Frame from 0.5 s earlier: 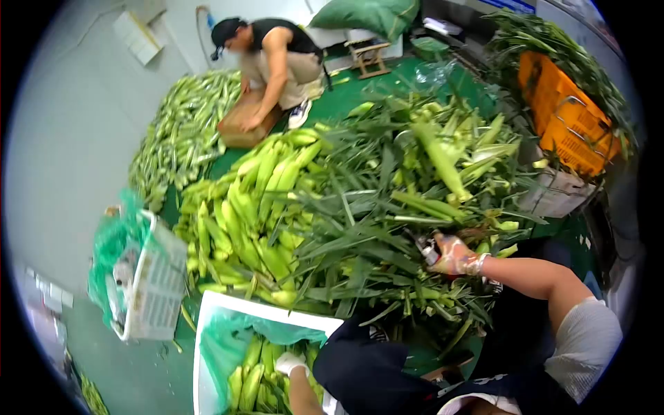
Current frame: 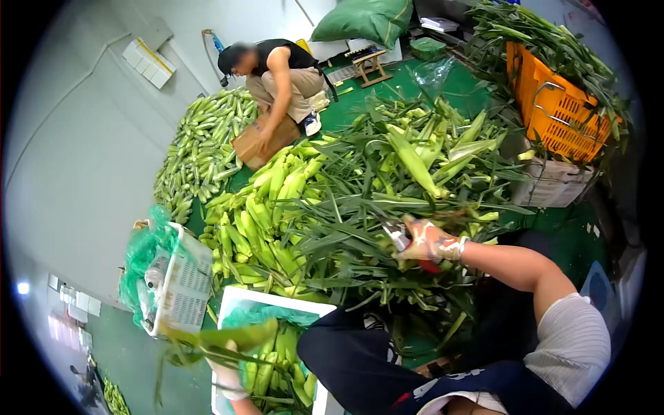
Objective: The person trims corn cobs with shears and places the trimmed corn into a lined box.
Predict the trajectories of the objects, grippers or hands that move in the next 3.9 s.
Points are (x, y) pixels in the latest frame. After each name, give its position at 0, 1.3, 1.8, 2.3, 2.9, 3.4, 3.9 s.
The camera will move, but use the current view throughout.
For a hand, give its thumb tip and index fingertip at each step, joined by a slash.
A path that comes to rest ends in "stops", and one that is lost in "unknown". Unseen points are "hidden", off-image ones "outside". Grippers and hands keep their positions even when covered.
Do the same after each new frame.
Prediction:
red-handled shears: (402, 242) (409, 240) (412, 220) (418, 218) (429, 177) (460, 191) (422, 225)
green ear of corn: (228, 339) (334, 199) (336, 203) (359, 215) (355, 199) (371, 216) (346, 227)
left hand: (234, 341)/(218, 332) (270, 211)/(282, 198) (277, 211)/(291, 201) (306, 191)/(321, 189) (289, 201)/(304, 195) (280, 209)/(290, 207) (275, 196)/(289, 197)
right hand: (396, 258)/(408, 229) (401, 257)/(414, 223) (411, 236)/(416, 223) (411, 235)/(423, 208) (411, 196)/(428, 168) (445, 211)/(437, 197) (407, 251)/(417, 216)

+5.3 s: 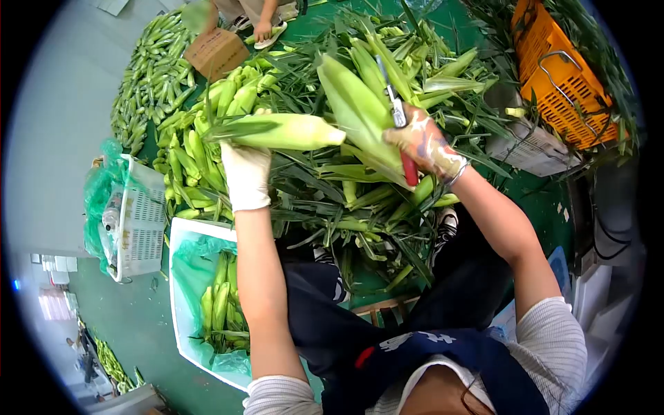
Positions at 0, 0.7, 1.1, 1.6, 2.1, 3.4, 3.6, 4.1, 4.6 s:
red-handled shears: (399, 117) (373, 164) (418, 116) (366, 160) (383, 104) (320, 247) (319, 232) (378, 174) (382, 135)
green ear of corn: (282, 132) (306, 167) (289, 159) (199, 105) hidden hidden hidden hidden hidden
green ear of corn: hidden hidden hidden hidden hidden (174, 250) (201, 191) (276, 135) (332, 104)
left hand: (218, 127)/(246, 111) (327, 168)/(315, 152) (309, 147)/(299, 138) (167, 107)/(176, 119) (184, 245)/(187, 245) (142, 253)/(146, 242) (152, 191)/(162, 187) (206, 126)/(227, 117) (302, 80)/(337, 83)
right hand: (384, 133)/(395, 122) (363, 188)/(371, 156) (399, 137)/(401, 133) (369, 170)/(379, 144) (381, 105)/(396, 92) (321, 272)/(314, 225) (308, 257)/(317, 225) (363, 201)/(367, 188) (357, 153)/(379, 115)

